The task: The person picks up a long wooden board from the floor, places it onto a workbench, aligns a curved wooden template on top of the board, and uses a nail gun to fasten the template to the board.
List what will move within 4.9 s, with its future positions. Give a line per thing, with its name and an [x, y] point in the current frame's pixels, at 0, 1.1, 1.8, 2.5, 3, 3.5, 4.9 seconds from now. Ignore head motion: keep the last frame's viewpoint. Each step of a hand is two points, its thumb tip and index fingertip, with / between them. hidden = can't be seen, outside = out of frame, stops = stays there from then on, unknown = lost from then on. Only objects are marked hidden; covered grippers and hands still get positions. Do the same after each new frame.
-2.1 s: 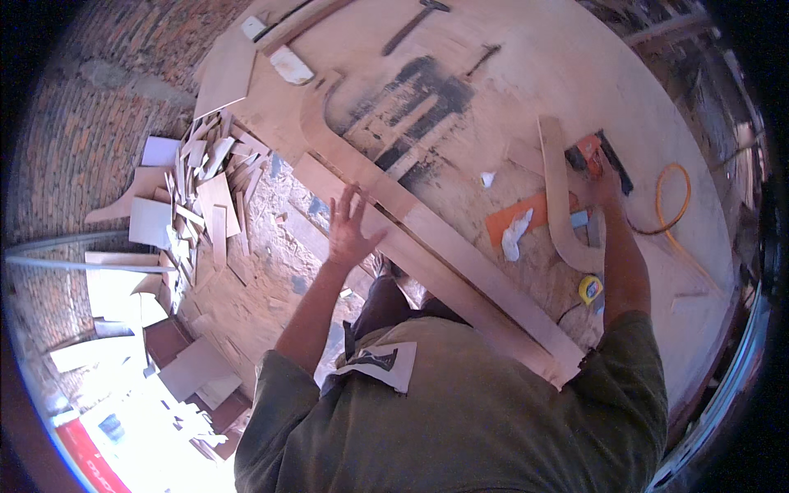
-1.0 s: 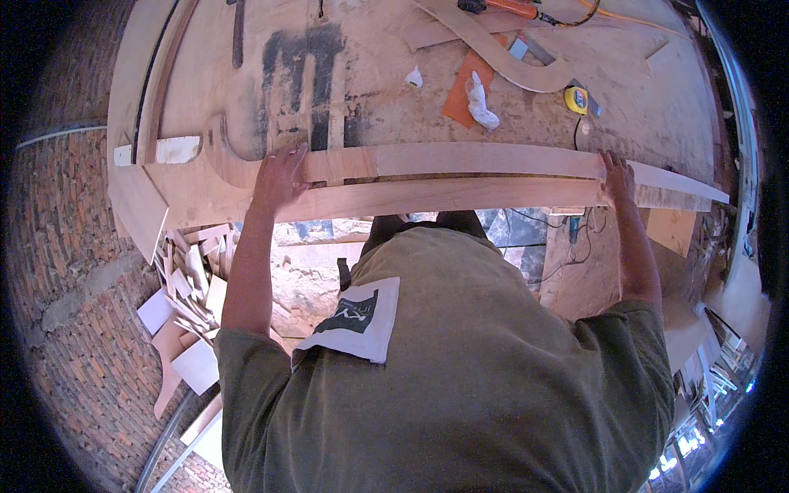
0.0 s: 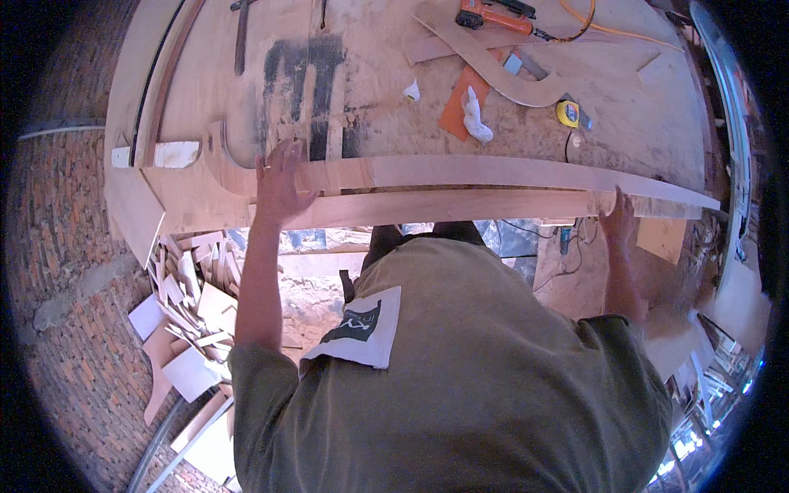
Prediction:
long wooden template with curved end: [441, 170] [441, 170] [441, 170] [441, 170] [441, 170] [441, 170] [505, 173]
left hand: [310, 186]/[299, 142] [444, 267]/[443, 266] [539, 329]/[537, 329] [496, 375]/[497, 371] [393, 364]/[389, 359] [379, 324]/[373, 316] [309, 197]/[298, 165]
right hand: [603, 209]/[618, 184] [463, 386]/[467, 383] [447, 410]/[445, 408] [462, 423]/[460, 420] [501, 395]/[500, 392] [511, 351]/[515, 344] [629, 185]/[628, 170]

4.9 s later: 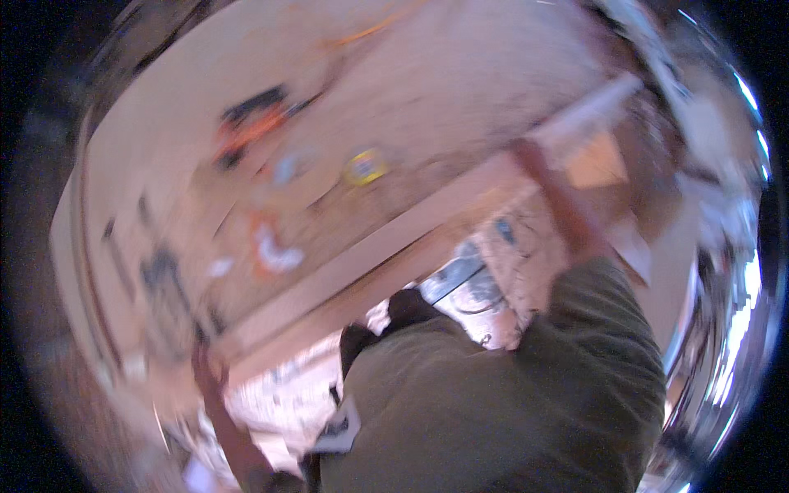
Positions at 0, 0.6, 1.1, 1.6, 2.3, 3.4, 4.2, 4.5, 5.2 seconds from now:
long wooden template with curved end: [357, 260] [309, 290] [306, 282] [310, 284] [288, 303] [261, 310] [254, 312] [254, 312] [259, 319]
small white glue bottle: [221, 266] [221, 266] [221, 266] [221, 266] [220, 251] [240, 348] [239, 347] stops
left hand: [226, 359]/[206, 340] [227, 349]/[213, 329] [226, 348]/[214, 330] [227, 352]/[213, 332] [245, 362]/[218, 354] [240, 346]/[214, 343] stops
right hand: [520, 159]/[511, 145] [540, 157]/[526, 134] [538, 160]/[527, 138] [429, 174]/[425, 155] [238, 249]/[243, 233] [264, 335]/[267, 321] [261, 333]/[267, 319] [259, 334]/[266, 320] [257, 328]/[263, 315]

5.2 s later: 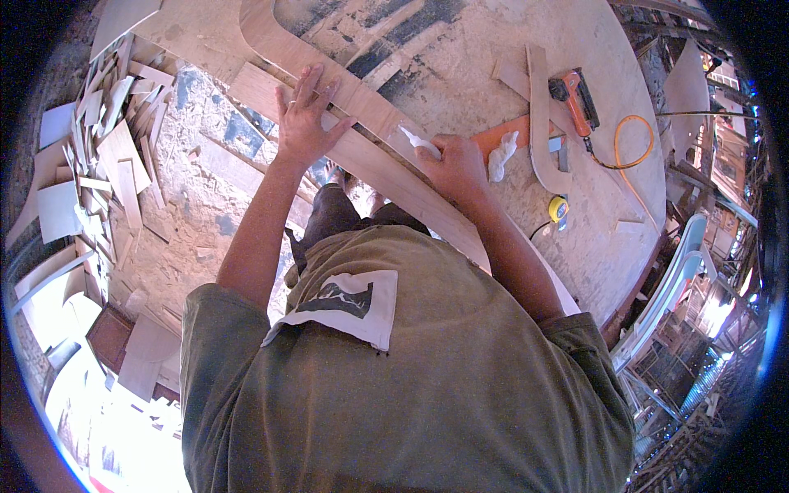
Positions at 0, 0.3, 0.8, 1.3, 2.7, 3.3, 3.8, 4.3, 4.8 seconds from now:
long wooden template with curved end: [412, 144] [409, 148] [412, 148] hidden [437, 170] [447, 175] [454, 178] [441, 172] [444, 173]
small white glue bottle: [422, 144] [424, 142] [426, 138] [427, 136] [427, 132] [414, 145] [476, 117] [483, 87] [480, 85]
right hand: [419, 152]/[428, 152] [421, 149]/[431, 151] [424, 145]/[434, 146] [425, 144]/[435, 144] [427, 135]/[440, 138] [419, 149]/[431, 149] [463, 128]/[460, 134] [463, 90]/[472, 87] [501, 165]/[516, 154]

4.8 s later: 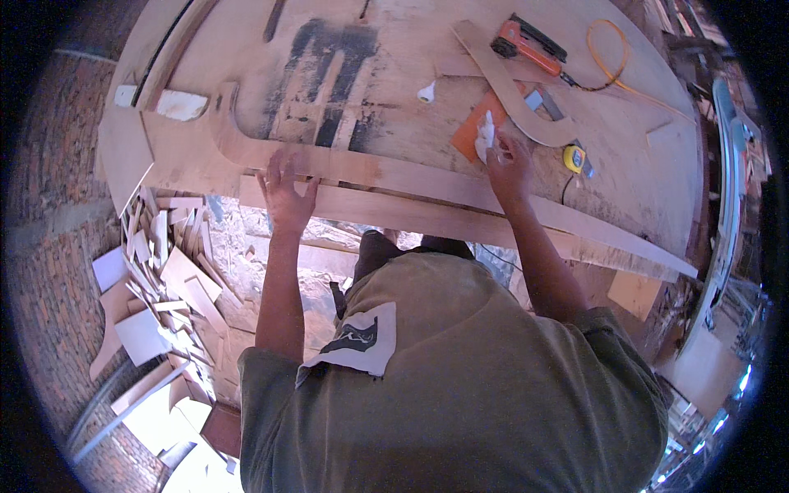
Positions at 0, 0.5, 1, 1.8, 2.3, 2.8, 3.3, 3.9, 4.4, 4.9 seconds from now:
left hand: [314, 180]/[295, 152] [312, 181]/[310, 142] [305, 179]/[317, 139] [305, 172]/[315, 140] [305, 175]/[315, 143] [302, 179]/[312, 141] [299, 182]/[308, 145] stops
right hand: [490, 149]/[497, 132] [557, 220]/[566, 203] [552, 229]/[558, 197] [558, 228]/[558, 199] [558, 231]/[560, 200] [583, 241]/[592, 207] [594, 241]/[598, 214] [598, 239]/[602, 215] stops

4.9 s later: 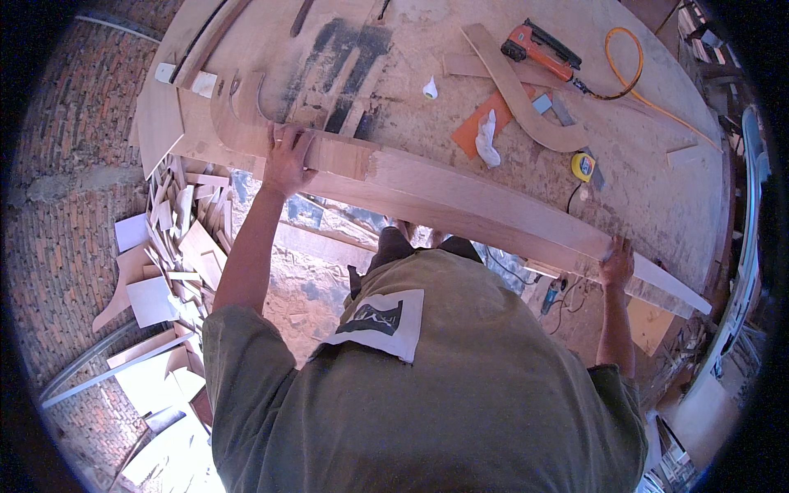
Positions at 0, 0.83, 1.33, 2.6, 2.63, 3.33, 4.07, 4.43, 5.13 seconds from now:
left hand: [312, 170]/[313, 129] [315, 162]/[315, 125] [316, 163]/[316, 125] [314, 152]/[311, 120] [315, 149]/[312, 119] [314, 146]/[311, 117] [313, 147]/[313, 115] [315, 148]/[313, 115] [312, 164]/[312, 129]

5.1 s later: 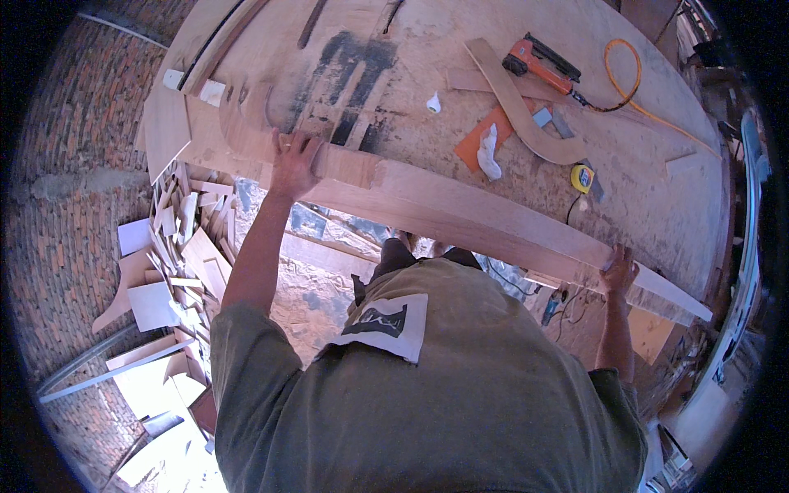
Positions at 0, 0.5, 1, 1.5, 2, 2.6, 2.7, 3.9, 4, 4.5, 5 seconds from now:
long wooden template with curved end: [451, 196] [514, 219] [521, 221] [526, 222] [501, 230] [437, 185] [438, 182] [444, 197] stops
left hand: [319, 174]/[320, 139] [299, 173]/[304, 145] [294, 169]/[304, 146] [279, 174]/[288, 150] [264, 184]/[278, 163] [309, 152]/[299, 128] [313, 150]/[300, 123] [338, 159]/[320, 139] [336, 159]/[318, 137] [348, 178]/[352, 146] [347, 180]/[353, 149]
right hand: [607, 267]/[618, 244] [600, 269]/[610, 248] [601, 268]/[603, 247] [606, 272]/[605, 252] [602, 281]/[604, 263] [607, 270]/[608, 260] [608, 272]/[612, 262] [585, 267]/[595, 237] [571, 266]/[576, 230] [566, 258]/[567, 226] [569, 246]/[571, 216]

